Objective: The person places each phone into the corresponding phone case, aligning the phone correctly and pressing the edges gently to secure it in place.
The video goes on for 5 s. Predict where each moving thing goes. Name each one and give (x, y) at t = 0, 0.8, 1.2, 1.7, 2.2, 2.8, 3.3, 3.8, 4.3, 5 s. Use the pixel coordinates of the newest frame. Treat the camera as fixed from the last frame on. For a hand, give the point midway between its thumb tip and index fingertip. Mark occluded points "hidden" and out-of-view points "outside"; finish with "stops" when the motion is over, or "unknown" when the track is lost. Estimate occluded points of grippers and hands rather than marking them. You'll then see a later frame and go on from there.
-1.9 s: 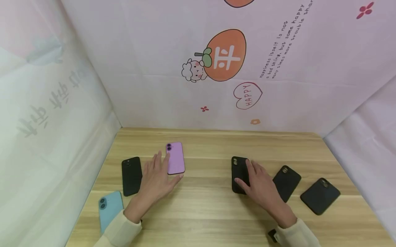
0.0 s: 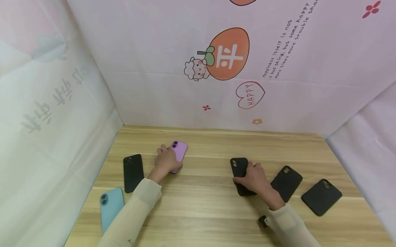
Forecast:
pink phone: (177, 156) (176, 158) (176, 159) (176, 161) (184, 167) (194, 172) (198, 174) (203, 176) stops
black phone case: (243, 176) (242, 176) (241, 173) (241, 172) (236, 166) (226, 166) (214, 167) (204, 171) stops
left hand: (179, 160) (179, 156) (179, 155) (184, 156) (192, 162) (203, 164) (206, 161) stops
right hand: (246, 171) (245, 171) (244, 169) (242, 168) (238, 162) (228, 161) (218, 162) (209, 165) (209, 164) (216, 158)

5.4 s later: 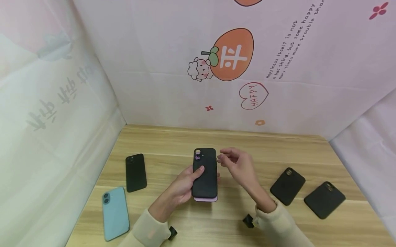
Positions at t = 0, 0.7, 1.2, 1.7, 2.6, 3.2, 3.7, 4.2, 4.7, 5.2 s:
pink phone: (205, 179) (209, 187) (211, 187) (210, 185) (207, 182) (206, 184) (207, 188) (208, 190) (208, 189) (204, 185)
black phone case: (205, 173) (210, 183) (211, 184) (210, 185) (207, 182) (206, 184) (207, 188) (208, 190) (208, 189) (204, 185)
left hand: (211, 164) (219, 172) (219, 173) (218, 174) (214, 174) (214, 175) (216, 179) (217, 182) (215, 180) (212, 177)
right hand: (224, 154) (218, 155) (218, 157) (217, 158) (218, 161) (217, 162) (217, 165) (212, 164) stops

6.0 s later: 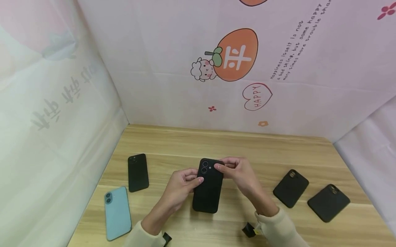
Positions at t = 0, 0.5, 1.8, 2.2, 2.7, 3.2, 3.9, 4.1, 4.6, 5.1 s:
pink phone: (209, 185) (204, 175) (207, 192) (209, 196) (206, 182) (206, 183) (203, 180) (202, 179) (201, 176) (198, 172)
black phone case: (209, 185) (204, 175) (207, 192) (209, 196) (206, 182) (206, 183) (203, 180) (202, 179) (201, 176) (198, 172)
left hand: (208, 177) (201, 168) (207, 179) (208, 184) (203, 172) (201, 172) (198, 170) (197, 168) (195, 166) (192, 164)
right hand: (218, 166) (213, 178) (217, 194) (218, 196) (220, 178) (220, 177) (226, 174) (226, 172) (224, 173) (220, 180)

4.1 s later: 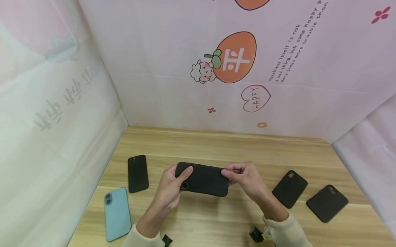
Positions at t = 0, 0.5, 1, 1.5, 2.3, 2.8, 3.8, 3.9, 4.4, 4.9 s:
pink phone: (202, 179) (201, 176) (198, 172) (197, 173) (199, 176) (207, 188) (214, 180) (215, 182) (218, 192) (218, 193)
black phone case: (202, 179) (201, 176) (198, 172) (197, 173) (199, 176) (207, 188) (214, 180) (215, 182) (218, 192) (218, 193)
left hand: (197, 169) (195, 166) (191, 164) (190, 164) (194, 167) (206, 176) (210, 177) (211, 178) (216, 188) (216, 189)
right hand: (225, 173) (223, 174) (219, 181) (218, 184) (220, 186) (218, 186) (224, 184) (225, 186) (230, 199) (230, 199)

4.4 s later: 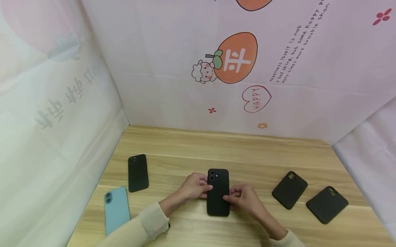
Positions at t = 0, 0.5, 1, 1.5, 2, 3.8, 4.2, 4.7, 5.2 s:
right hand: (230, 199) (230, 199) (229, 199) (229, 199) (229, 199) (294, 188) (290, 188) stops

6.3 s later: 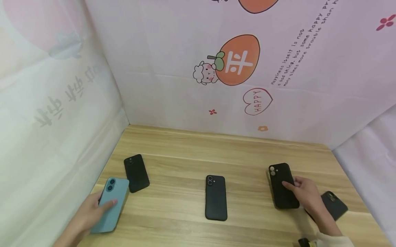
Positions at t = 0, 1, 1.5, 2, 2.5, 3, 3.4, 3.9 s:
light blue phone: (110, 205) (165, 181) (187, 182) (194, 183) (197, 185) stops
black phone case: (283, 186) (256, 179) (231, 180) (216, 179) (204, 182) (202, 182) (202, 182) (201, 185)
left hand: (119, 196) (172, 171) (194, 171) (204, 173) (209, 175) (208, 174) (207, 173) (210, 177)
right hand: (287, 183) (260, 179) (236, 180) (220, 179) (208, 181) (207, 181) (208, 180) (220, 167)

